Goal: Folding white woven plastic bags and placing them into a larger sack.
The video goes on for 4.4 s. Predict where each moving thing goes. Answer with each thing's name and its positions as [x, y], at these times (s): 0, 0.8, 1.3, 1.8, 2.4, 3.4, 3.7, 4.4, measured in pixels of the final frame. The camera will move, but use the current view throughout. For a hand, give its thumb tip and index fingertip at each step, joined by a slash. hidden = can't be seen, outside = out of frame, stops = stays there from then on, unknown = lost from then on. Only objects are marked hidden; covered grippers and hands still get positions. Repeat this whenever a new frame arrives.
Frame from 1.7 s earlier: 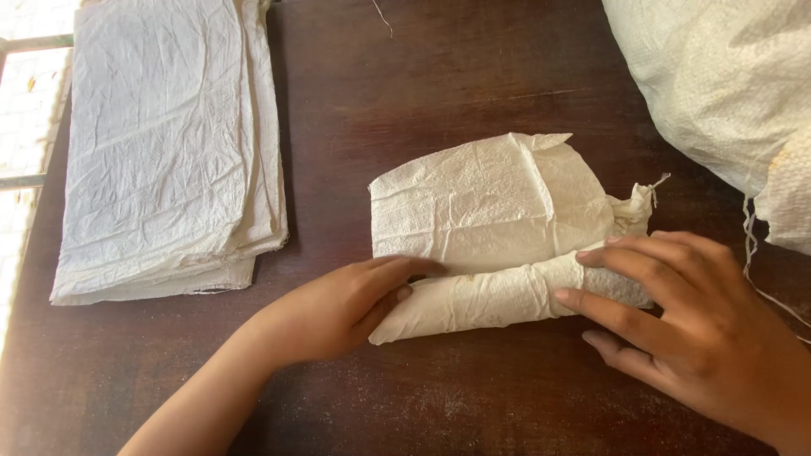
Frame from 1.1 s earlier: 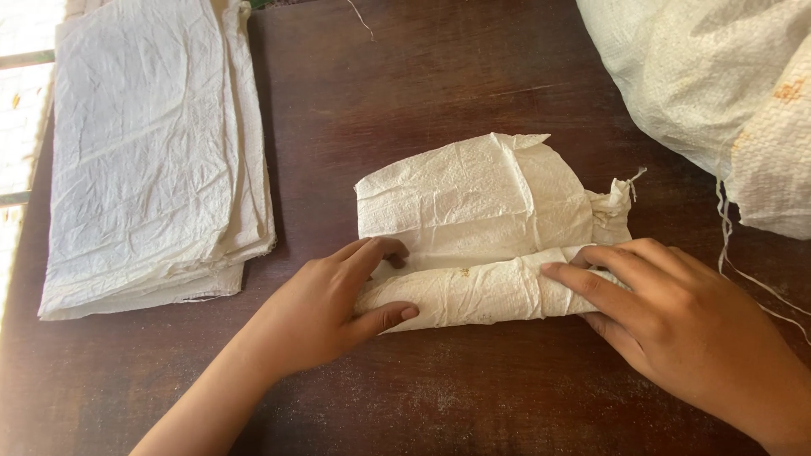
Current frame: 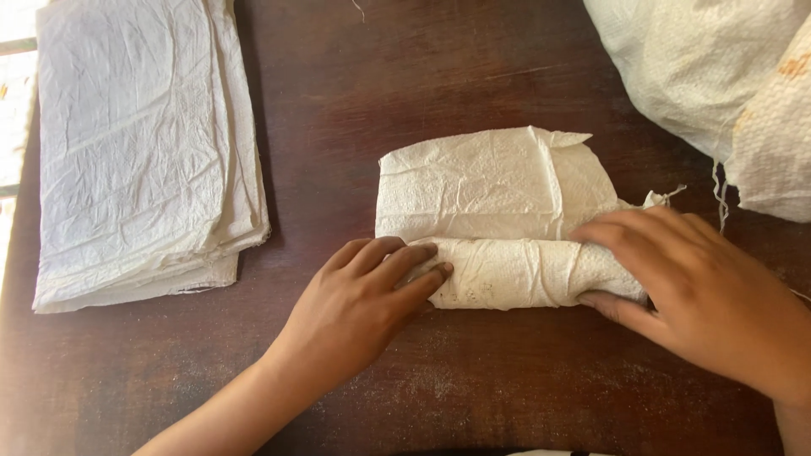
small white woven bag: [501, 228] [503, 252] [505, 220] [482, 197] [490, 191] [504, 254] [518, 235] [535, 274]
left hand: [418, 301]/[445, 264] [421, 338]/[451, 297] [417, 223]/[418, 192] [423, 220]/[445, 168] [418, 222]/[456, 164] [446, 307]/[483, 207] [457, 279]/[470, 184] [480, 280]/[511, 218]
right hand: [587, 313]/[579, 235] [593, 366]/[566, 286] [573, 307]/[537, 236] [550, 251]/[497, 186] [557, 219]/[500, 168] [571, 259]/[510, 201] [549, 245]/[505, 180] [585, 348]/[539, 276]

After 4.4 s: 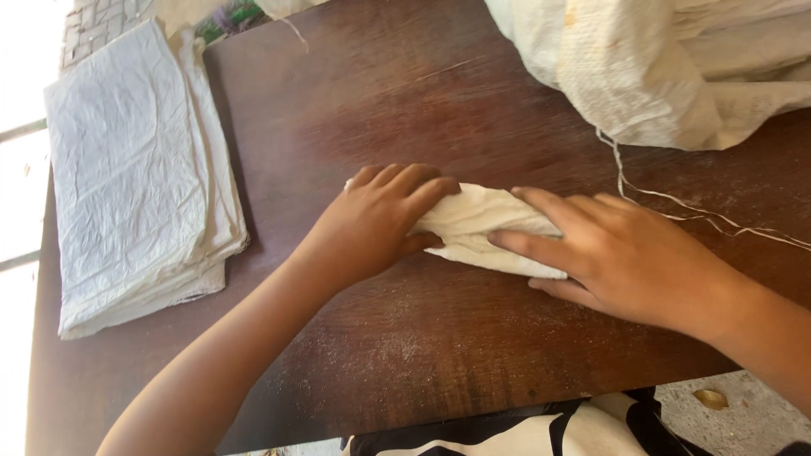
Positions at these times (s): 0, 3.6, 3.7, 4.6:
large filled woven sack: [653, 63] [568, 82] [572, 78] [541, 85]
right hand: [537, 289]/[480, 228] [617, 48]/[550, 5] [629, 46]/outside [575, 177]/[560, 156]

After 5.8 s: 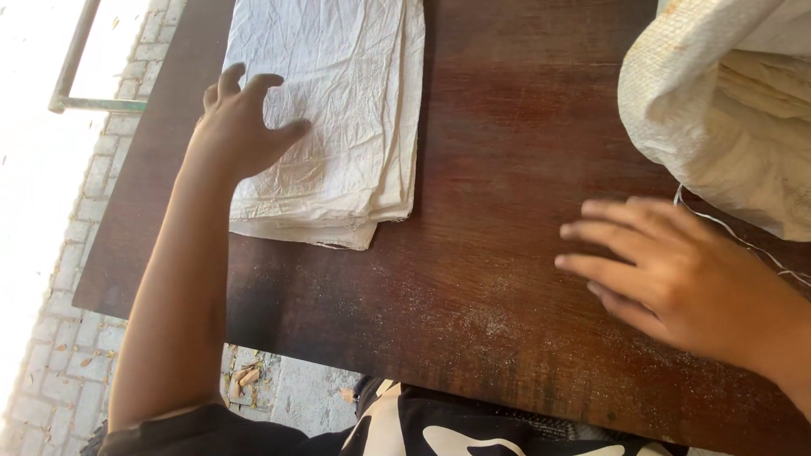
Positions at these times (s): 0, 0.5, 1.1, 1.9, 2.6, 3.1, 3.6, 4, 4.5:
large filled woven sack: [722, 108] [738, 73] [802, 108] stops
stack of white woven bags: [327, 114] [310, 112] [295, 110] [511, 156] [503, 148] [474, 188] [434, 174] [488, 249] [488, 249]
left hand: [319, 130]/[296, 94] [320, 140]/[278, 82] [268, 115]/[225, 75] [441, 199]/[416, 131] [531, 311]/[556, 186] [238, 70]/[243, 49] [213, 125]/[141, 83] [248, 143]/[236, 105] [313, 158]/[300, 112]
right hand: [598, 291]/[564, 256] [723, 182]/[684, 135] [702, 227]/[698, 189] [605, 249]/[599, 195] [676, 182]/[644, 80] [597, 250]/[575, 212] [576, 293]/[557, 238] [568, 331]/[537, 251] [604, 249]/[576, 240]

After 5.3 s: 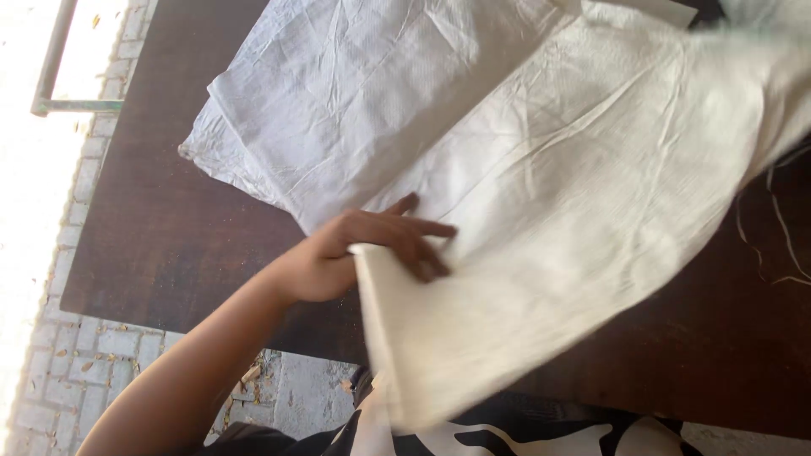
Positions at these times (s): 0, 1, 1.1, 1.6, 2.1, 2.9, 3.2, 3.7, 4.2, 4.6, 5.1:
creased white woven bag: [507, 171] [374, 105] [378, 127] [386, 121] [441, 108] [472, 91] [488, 114] [502, 129] [514, 152] [525, 161] [513, 150]
left hand: [404, 261]/[426, 273] [190, 123]/[214, 103] [202, 138]/[198, 119] [290, 258]/[291, 179] [205, 60]/[280, 54] [375, 81]/[305, 25] [371, 105]/[372, 7] [446, 268]/[461, 209] [440, 270]/[465, 249] [449, 214]/[456, 210] [436, 206]/[445, 195]
right hand: [742, 67]/[711, 40] [550, 65]/[554, 49] [537, 67]/[553, 26] [566, 158]/[534, 98] [527, 279]/[534, 232] [592, 133]/[639, 50] [603, 161]/[615, 74] [607, 259]/[600, 204] [580, 286]/[566, 261] [575, 288]/[567, 236] [567, 242]/[554, 219]

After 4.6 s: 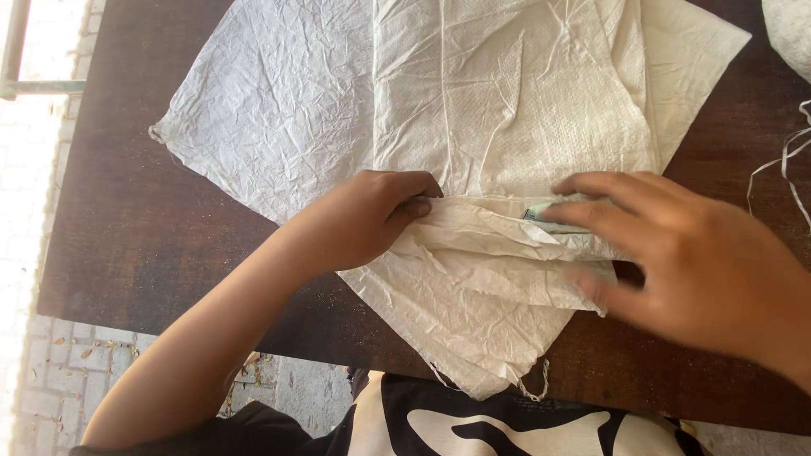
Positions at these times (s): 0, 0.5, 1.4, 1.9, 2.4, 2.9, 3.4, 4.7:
creased white woven bag: [507, 146] [494, 134] [498, 114] [492, 110] [481, 102] [484, 101] [486, 88] [495, 57]
left hand: [429, 205]/[437, 200] [413, 198]/[423, 185] [448, 190]/[455, 183] [442, 141]/[443, 147] [461, 209]/[450, 134] [476, 167]/[444, 125] [490, 110]/[440, 119] [493, 112]/[435, 71]
right hand: [561, 278]/[552, 224] [553, 229]/[540, 206] [546, 233]/[544, 193] [543, 190]/[515, 151] [536, 174]/[514, 134] [518, 192]/[507, 115] [509, 162]/[516, 82] [528, 123]/[536, 40]

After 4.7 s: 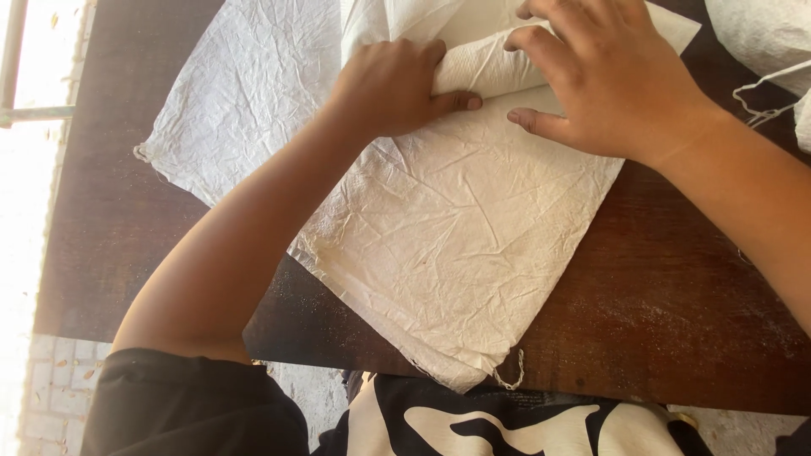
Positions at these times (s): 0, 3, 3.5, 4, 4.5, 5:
creased white woven bag: [482, 57] hidden hidden outside [467, 121] [478, 95]

